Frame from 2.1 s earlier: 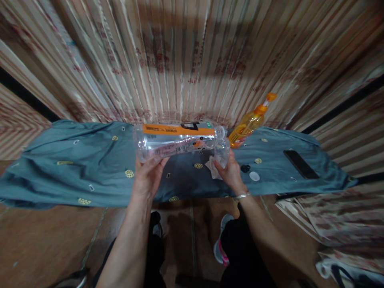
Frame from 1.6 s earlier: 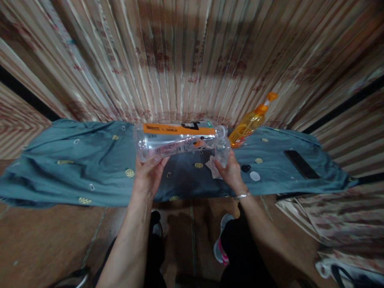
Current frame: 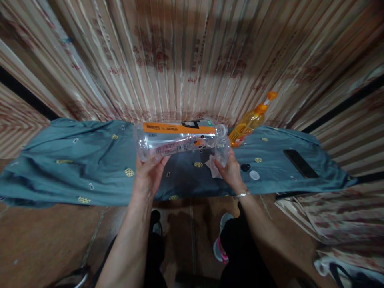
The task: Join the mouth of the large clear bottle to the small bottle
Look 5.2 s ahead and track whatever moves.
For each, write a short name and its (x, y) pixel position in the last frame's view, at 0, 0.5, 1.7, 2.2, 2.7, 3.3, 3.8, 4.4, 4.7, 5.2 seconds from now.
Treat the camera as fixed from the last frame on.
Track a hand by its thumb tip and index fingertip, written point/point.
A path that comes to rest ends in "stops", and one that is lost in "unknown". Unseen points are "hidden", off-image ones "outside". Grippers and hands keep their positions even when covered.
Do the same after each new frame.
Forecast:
left hand: (165, 152)/(153, 135) (164, 152)/(155, 138) (165, 153)/(154, 147) (166, 153)/(156, 146) (165, 152)/(156, 139) (165, 151)/(157, 141) (162, 151)/(155, 146) (160, 152)/(154, 146) (159, 152)/(152, 147) (160, 151)/(154, 152)

